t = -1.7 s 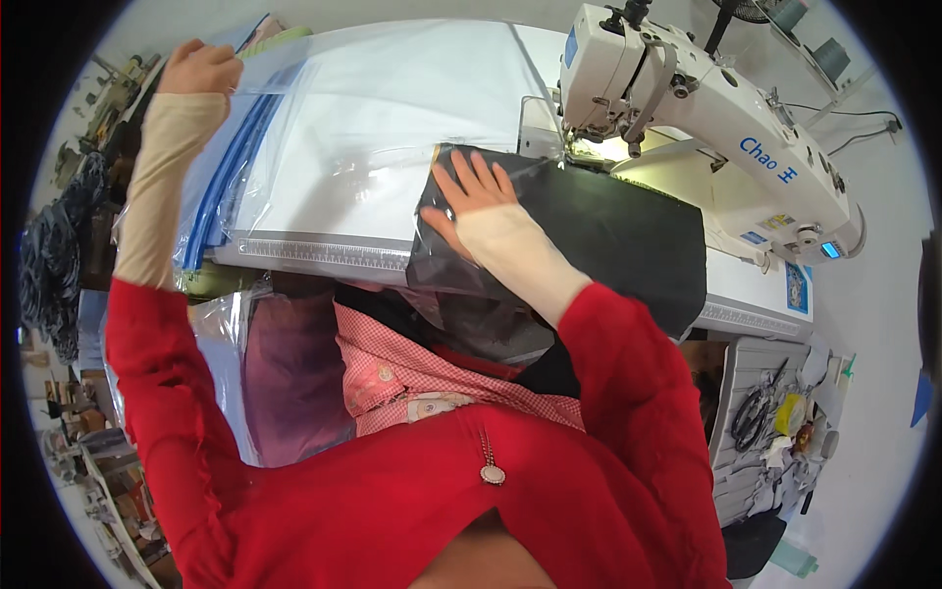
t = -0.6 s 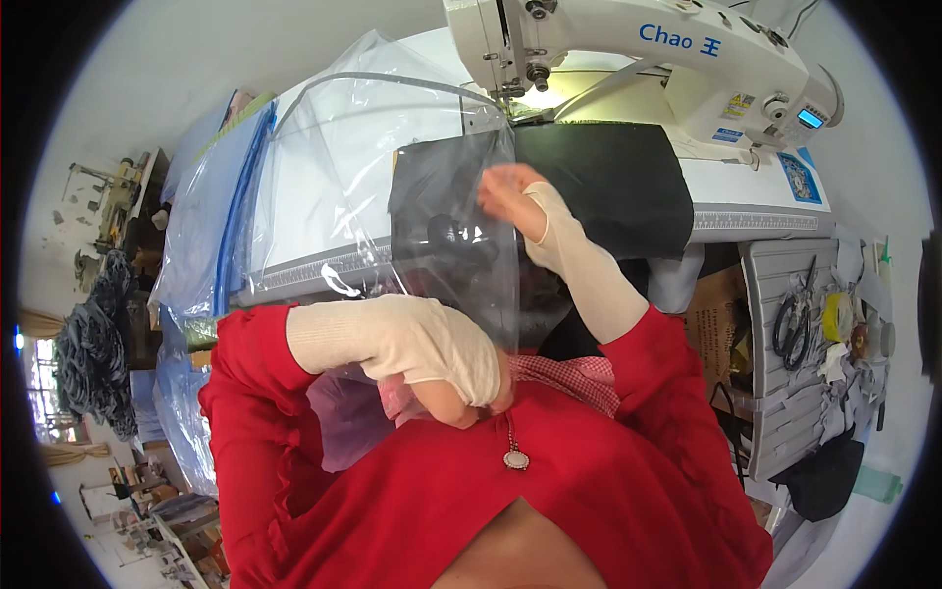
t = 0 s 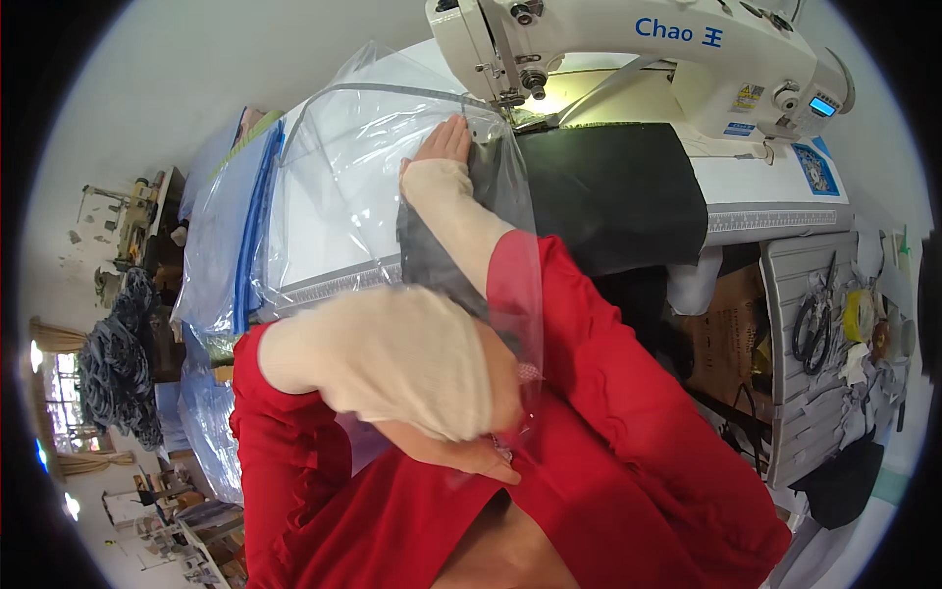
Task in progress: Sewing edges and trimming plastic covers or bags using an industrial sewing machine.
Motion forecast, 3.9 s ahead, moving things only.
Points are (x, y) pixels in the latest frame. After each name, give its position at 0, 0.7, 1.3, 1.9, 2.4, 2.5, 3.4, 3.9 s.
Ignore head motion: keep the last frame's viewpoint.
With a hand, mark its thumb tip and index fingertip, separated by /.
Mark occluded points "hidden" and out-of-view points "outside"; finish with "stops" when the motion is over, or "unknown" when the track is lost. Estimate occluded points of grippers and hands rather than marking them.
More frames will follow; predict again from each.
clear plastic cover with gray edge binding: (405, 228) (408, 237) (416, 248) (412, 242) (415, 241) (414, 241) (417, 244) (409, 244)
left hand: (479, 441)/(460, 407) (484, 176)/(491, 147) (490, 186)/(494, 155) (494, 189)/(498, 158) (498, 187)/(502, 158) (499, 188)/(503, 158) (508, 166)/(515, 139) (500, 166)/(507, 143)
right hand: (399, 163)/(437, 124) (384, 228)/(395, 189) (524, 227)/(505, 240) (512, 138)/(519, 150) (511, 132)/(517, 143) (512, 138)/(519, 148) (532, 158)/(549, 148) (536, 200)/(521, 189)

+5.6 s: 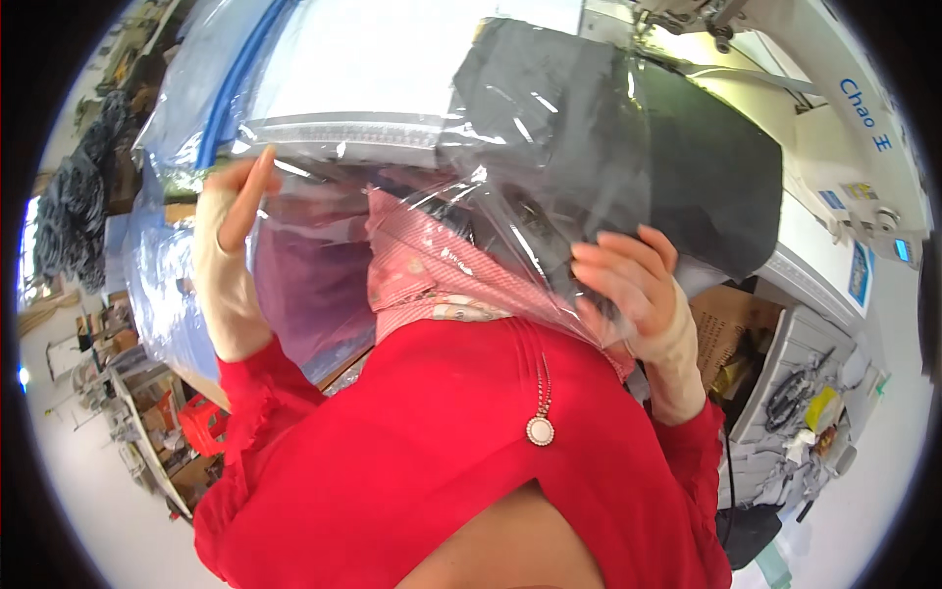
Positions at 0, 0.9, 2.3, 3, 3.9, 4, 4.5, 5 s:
clear plastic cover with gray edge binding: (434, 169) (355, 181) (437, 134) (407, 126) (439, 34) (453, 20) (467, 16) outside
left hand: (271, 169)/(273, 187) (123, 275)/(132, 260) (279, 71)/(284, 52) (149, 237)/(149, 220) (259, 17)/outside (450, 64)/(460, 9) (518, 112)/(545, 72) (544, 33)/(555, 3)
right hand: (595, 290)/(585, 267) (594, 342)/(591, 333) (579, 378)/(565, 359) (581, 372)/(566, 357) (620, 186)/(619, 176) (624, 186)/(623, 177) (628, 165)/(626, 150) (643, 117)/(640, 99)

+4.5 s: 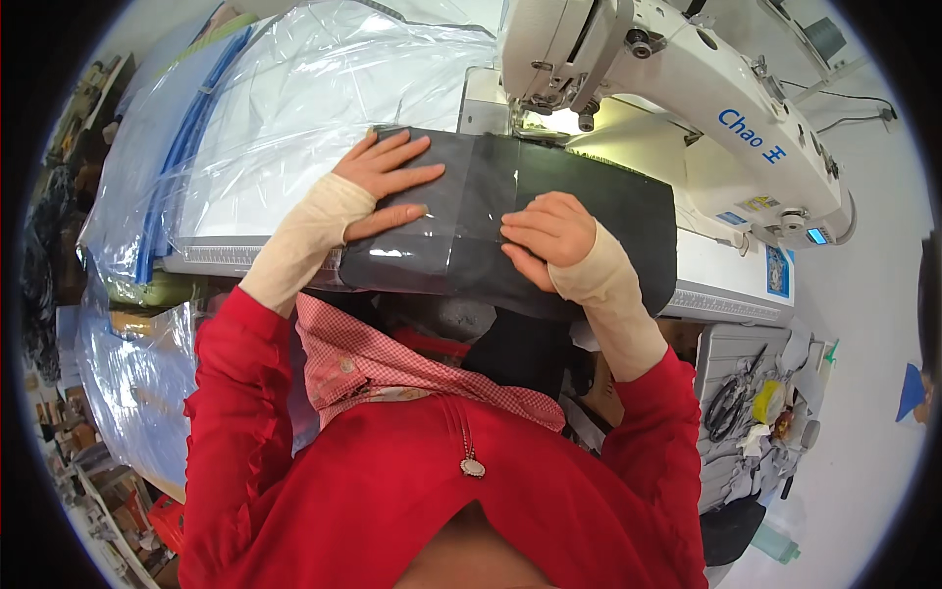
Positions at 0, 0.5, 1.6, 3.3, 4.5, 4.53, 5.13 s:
clear plastic cover with gray edge binding: (361, 125) (368, 91) (346, 86) (331, 186) (330, 243) (334, 250) (348, 268)
left hand: (414, 213)/(436, 168) (434, 126)/(444, 91) (420, 133)/(420, 90) (289, 329)/(321, 285) (321, 126)/(341, 102) (398, 150)/(423, 130) (479, 158)/(509, 140)
right hand: (518, 246)/(513, 233) (530, 194)/(525, 179) (537, 192)/(533, 182) (429, 288)/(411, 281) (447, 328)/(438, 321) (447, 329)/(437, 322) (489, 345)/(479, 343)

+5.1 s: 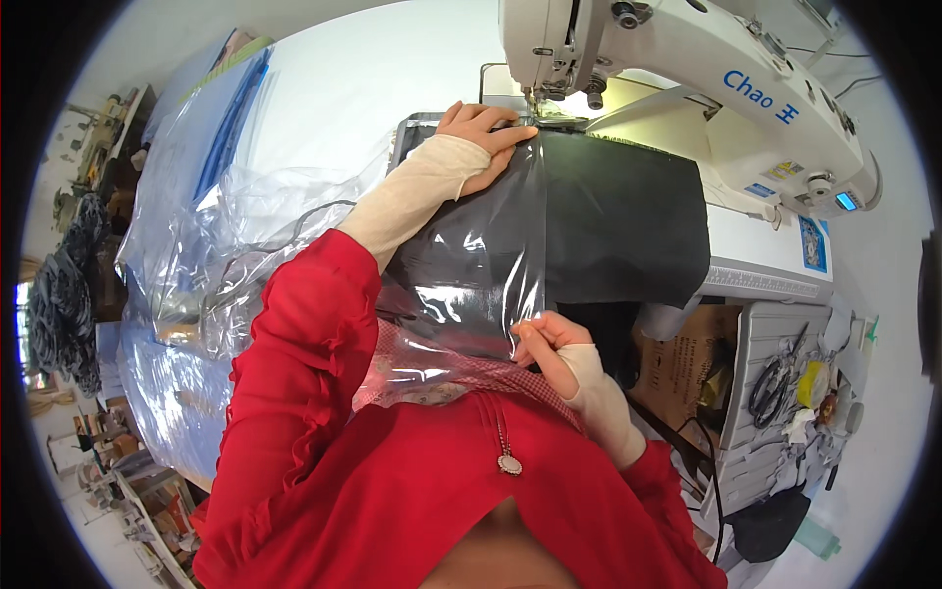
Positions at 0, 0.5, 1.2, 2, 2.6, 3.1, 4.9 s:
clear plastic cover with gray edge binding: (383, 265) (392, 266) (379, 268) (328, 234) (325, 213) (377, 158) (374, 150)
left hand: (501, 151)/(528, 131) (508, 147)/(536, 130) (289, 217)/(285, 179) (397, 353)/(343, 312) (337, 257)/(318, 210) (409, 140)/(414, 100) (497, 145)/(515, 131)
right hand: (525, 332)/(515, 331) (526, 327)/(519, 322) (506, 377)/(488, 370) (466, 288)/(461, 271) (440, 326)/(434, 342) (518, 248)/(527, 254) (526, 168)/(531, 158)

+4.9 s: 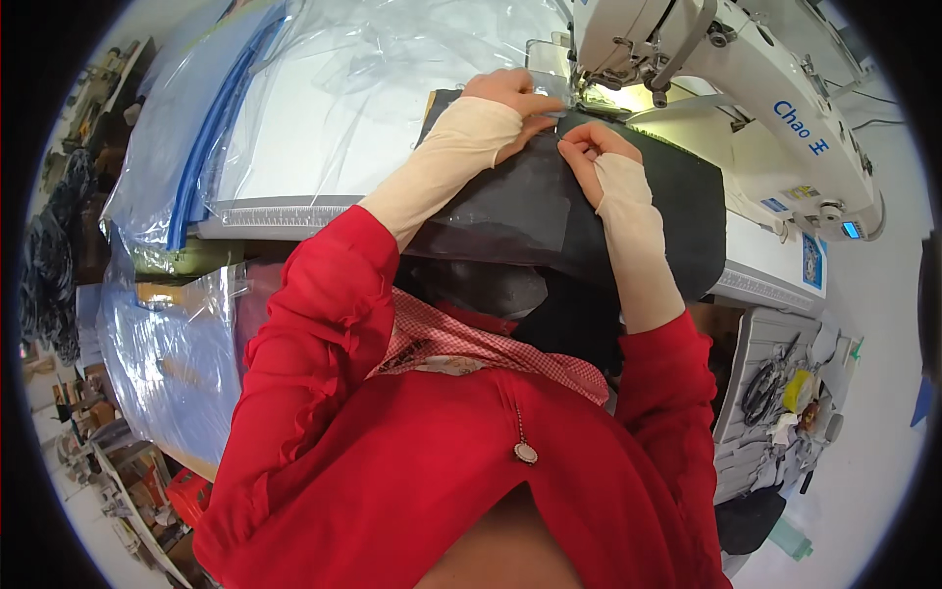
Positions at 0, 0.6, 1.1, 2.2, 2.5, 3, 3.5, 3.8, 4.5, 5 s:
clear plastic cover with gray edge binding: (405, 110) (428, 103) (434, 99) (427, 113) (432, 113) (435, 108) (444, 106) stops
left hand: (536, 123)/(557, 112) (560, 135)/(569, 129) (550, 157)/(568, 157) (552, 183)/(571, 170) (554, 197)/(573, 166) (538, 141)/(567, 119) (544, 131)/(575, 112) (546, 132)/(568, 114) (544, 128)/(567, 114) (545, 131)/(559, 116)
right hand: (561, 150)/(567, 142) (584, 163)/(587, 152) (573, 184)/(570, 165) (589, 212)/(578, 186) (571, 291)/(575, 275) (500, 295)/(498, 281) (502, 293)/(509, 283) (519, 287)/(526, 276) (580, 147)/(580, 128) (577, 149)/(573, 122)

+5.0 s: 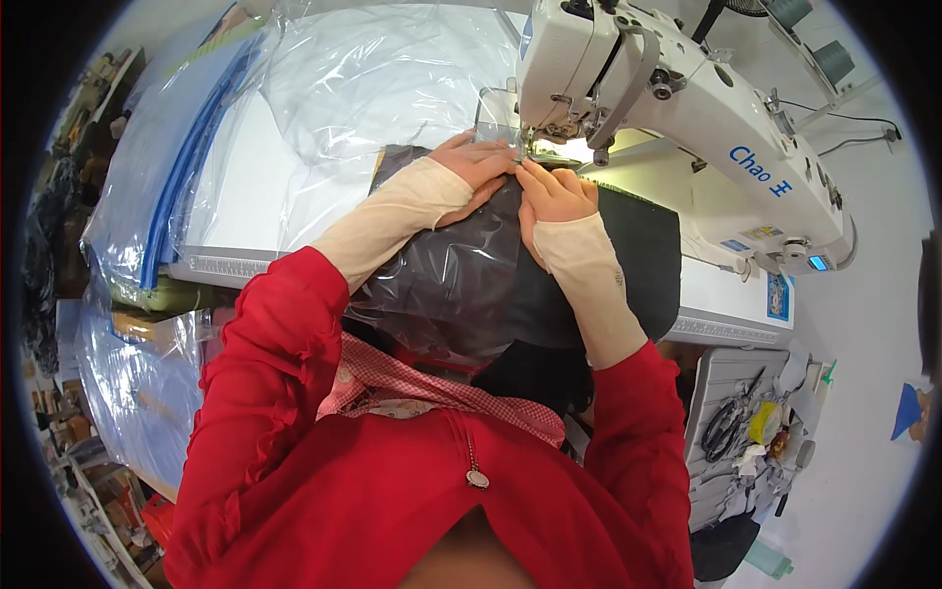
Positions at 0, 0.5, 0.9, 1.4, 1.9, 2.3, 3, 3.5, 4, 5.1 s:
clear plastic cover with gray edge binding: (397, 155) (390, 147) (352, 163) (336, 220) (346, 212) (344, 209) (352, 218) (356, 223) (360, 218) (363, 214)
left hand: (495, 181)/(510, 166) (306, 148)/(326, 109) (271, 178)/(312, 138) (494, 272)/(495, 243) (514, 211)/(492, 185) (499, 162)/(494, 174) (485, 189)/(509, 167) (500, 181)/(523, 161) (506, 189)/(528, 171) (510, 155)/(505, 141)
right hand: (528, 198)/(524, 171) (517, 198)/(527, 171) (497, 205)/(527, 165) (494, 202)/(525, 165) (501, 206)/(524, 173) (502, 205)/(516, 172) (514, 210)/(519, 215) (516, 259)/(501, 278) (511, 273)/(509, 297) (512, 306)/(506, 319)

